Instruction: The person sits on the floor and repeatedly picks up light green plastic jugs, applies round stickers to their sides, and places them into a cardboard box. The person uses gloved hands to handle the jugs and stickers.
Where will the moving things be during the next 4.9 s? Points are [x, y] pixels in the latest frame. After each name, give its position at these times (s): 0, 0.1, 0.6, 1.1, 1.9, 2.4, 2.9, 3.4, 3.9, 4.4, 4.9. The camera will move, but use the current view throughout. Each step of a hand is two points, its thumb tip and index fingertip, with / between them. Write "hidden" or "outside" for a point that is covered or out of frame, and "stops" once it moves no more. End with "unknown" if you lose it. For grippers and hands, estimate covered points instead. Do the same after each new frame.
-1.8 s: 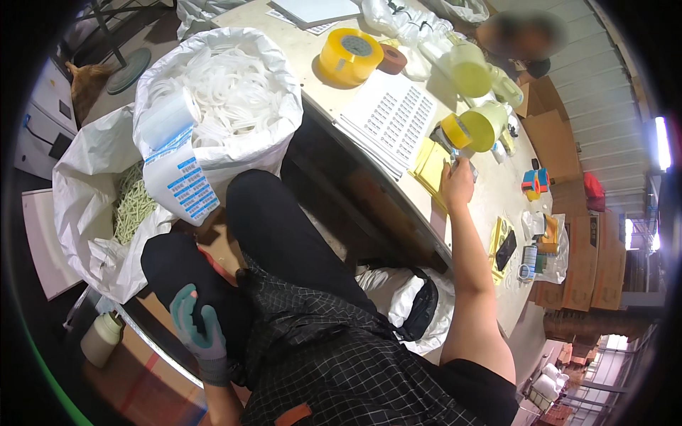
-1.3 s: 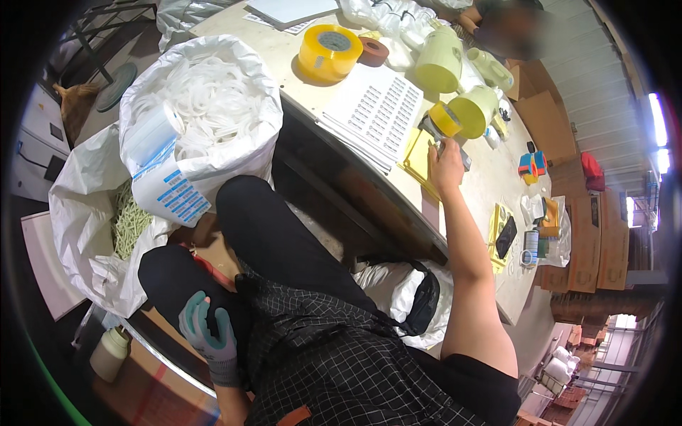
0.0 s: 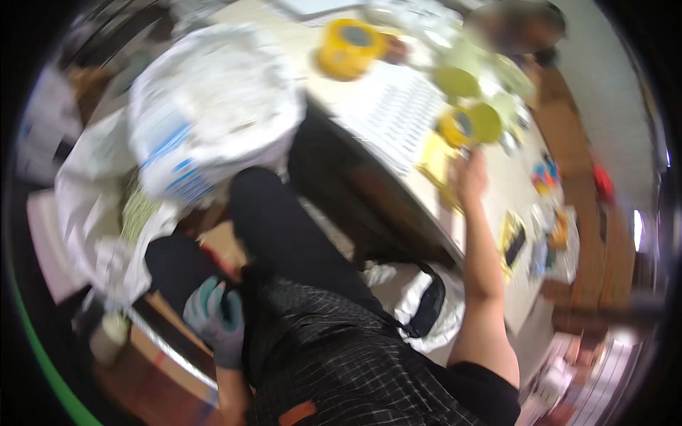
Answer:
light green plastic jug: [109, 335] [109, 335] [109, 335] [119, 351] [201, 330] [201, 309] [102, 244] [193, 291] [235, 297] [238, 291] [236, 292]
translucent white ring: hidden hidden hidden hidden hidden hidden hidden hidden [251, 108] [202, 297] [204, 274]
light green plastic sprue: hidden hidden hidden [129, 315] [236, 354] [207, 348] hidden hidden hidden hidden hidden
left hand: [232, 294]/[223, 284] [232, 293]/[218, 280] [133, 316]/[121, 324] [130, 318]/[115, 315] [240, 339]/[213, 329] [219, 327]/[169, 326] [147, 262]/[86, 279] [223, 304]/[153, 286] [253, 299]/[194, 277] [244, 307]/[223, 300] [228, 301]/[200, 283]
right hand: [459, 159]/[472, 152] [455, 181]/[464, 167] [325, 234]/[323, 209] [299, 258]/[298, 236] [216, 335]/[188, 303] [215, 325]/[168, 303] [215, 131]/[208, 115] [251, 117]/[260, 107] [239, 108]/[242, 94] [221, 321]/[208, 305] [245, 317]/[229, 294]

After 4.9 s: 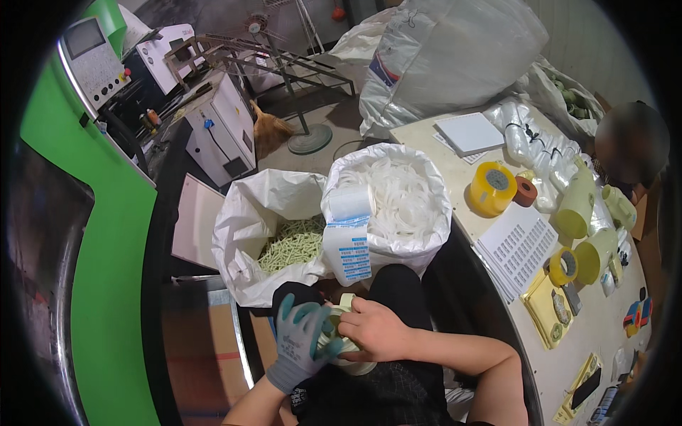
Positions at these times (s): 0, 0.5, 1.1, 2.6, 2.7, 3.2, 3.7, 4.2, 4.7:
light green plastic jug: [348, 339] [342, 339] [343, 325] [343, 325] [392, 358] [357, 335] [360, 336] [363, 340] [360, 346]
blue barcode sticker: hidden hidden hidden [350, 304] [343, 305] [305, 308] [320, 322] [331, 317] hidden
left hand: [341, 339]/[330, 317] [321, 330]/[319, 318] [341, 260]/[336, 232] [348, 313]/[346, 310] [380, 334]/[380, 326] [296, 314]/[293, 307] [312, 327]/[312, 321] [311, 337]/[290, 315] [364, 358]/[358, 328]
right hand: [346, 356]/[346, 334] [330, 357]/[340, 340] [373, 274]/[376, 258] [415, 341]/[405, 338] [432, 356]/[413, 362] [382, 385]/[397, 324] [384, 386]/[393, 328] [397, 384]/[397, 327] [353, 296]/[361, 281]

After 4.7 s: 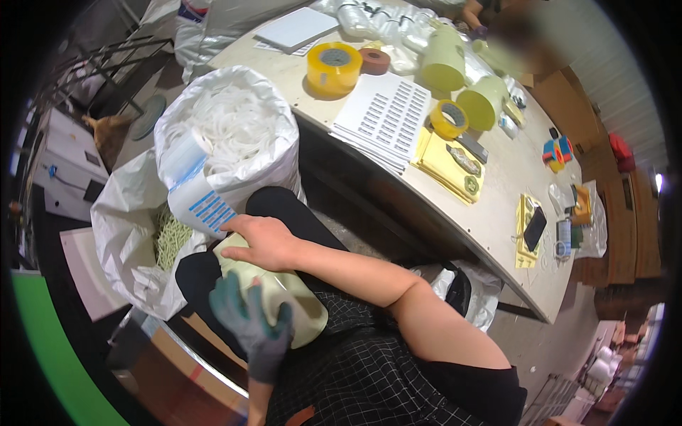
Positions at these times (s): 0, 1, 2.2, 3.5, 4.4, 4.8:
light green plastic jug: [273, 293] [255, 271] [263, 279] [262, 284] [257, 267] [257, 267]
small metal knife: [464, 160] [399, 103] [279, 244] [264, 246] [476, 170] [464, 177]
small text logo sticker: hidden [398, 104] [271, 262] [261, 271] hidden hidden
left hand: [282, 305]/[253, 280] [385, 180]/[380, 140] [279, 300]/[258, 288] [274, 309]/[261, 292] [333, 217]/[329, 182] [442, 210]/[449, 177]
right hand: [228, 252]/[229, 230] [399, 104]/[406, 106] [279, 249]/[295, 245] [267, 265]/[276, 238] [468, 177]/[470, 170] [461, 179]/[465, 175]

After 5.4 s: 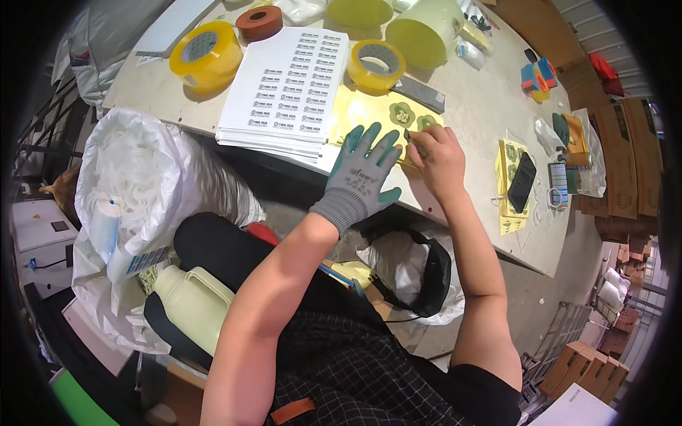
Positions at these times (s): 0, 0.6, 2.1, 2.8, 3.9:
light green plastic jug: [198, 309] [198, 309] [198, 309] [198, 309] [211, 315]
small metal knife: [413, 143] [451, 128] [393, 118] [407, 99] [232, 294]
round green flower sticker: [402, 114] [442, 89] [372, 108] [390, 89] [199, 301]
left hand: [395, 189]/[397, 145] [397, 190]/[398, 145] [299, 294]/[287, 262] [383, 179]/[378, 137] [248, 349]/[214, 340]
right hand: [413, 146]/[413, 136] [454, 116]/[447, 101] [388, 126]/[387, 114] [415, 110]/[407, 95] [237, 299]/[220, 292]

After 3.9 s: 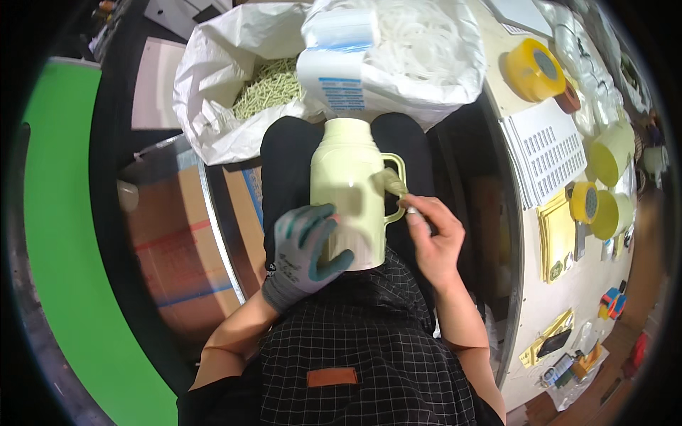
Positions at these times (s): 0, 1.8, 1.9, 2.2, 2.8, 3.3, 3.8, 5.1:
light green plastic jug: [347, 194] [343, 193] [342, 193] [329, 194] [408, 203] [633, 161] hidden hidden
light green plastic jug: [127, 195] [127, 195] [127, 195] [127, 195] [127, 195] [127, 195] [127, 195] [154, 221]
small metal knife: [411, 209] [373, 241] [376, 240] [358, 196] [447, 263] [642, 207] hidden hidden
round green flower sticker: [393, 183] [367, 214] [366, 213] [346, 206] [408, 185] hidden hidden hidden
left hand: [346, 253]/[337, 216] [364, 264]/[351, 226] [364, 264]/[352, 225] [357, 261]/[341, 224] [351, 275]/[333, 238] [326, 235]/[319, 203] [222, 210]/[204, 206] [162, 247]/[165, 251]
right hand: [408, 216]/[406, 196] [380, 249]/[371, 226] [386, 251]/[379, 227] [346, 214]/[365, 173] [413, 250]/[434, 230] [638, 191]/[645, 205] [572, 200]/[591, 200] [408, 166]/[415, 149]

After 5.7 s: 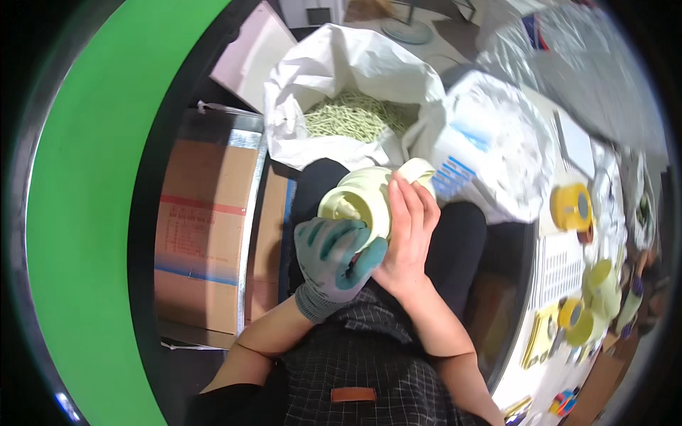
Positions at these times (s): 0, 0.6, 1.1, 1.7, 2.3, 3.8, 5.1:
light green plastic jug: [371, 202] [405, 256] [395, 157] [423, 267] [420, 247] [403, 258] [415, 270]
blue barcode sticker: hidden hidden hidden hidden hidden [439, 174] [390, 237]
translucent white ring: hidden hidden hidden [522, 187] [431, 229] hidden hidden
light green plastic sprue: [229, 250] [403, 291] hidden hidden hidden hidden hidden
left hand: [378, 246]/[369, 232] [403, 287]/[401, 266] [390, 203]/[351, 133] [422, 299]/[424, 245] [417, 276]/[419, 248] [430, 175]/[420, 135] [373, 233]/[374, 227]
right hand: [360, 228]/[392, 181] [388, 270]/[415, 236] [369, 194]/[392, 141] [518, 182]/[525, 186] [424, 264]/[437, 250] [446, 184]/[454, 171] [407, 336]/[455, 285]

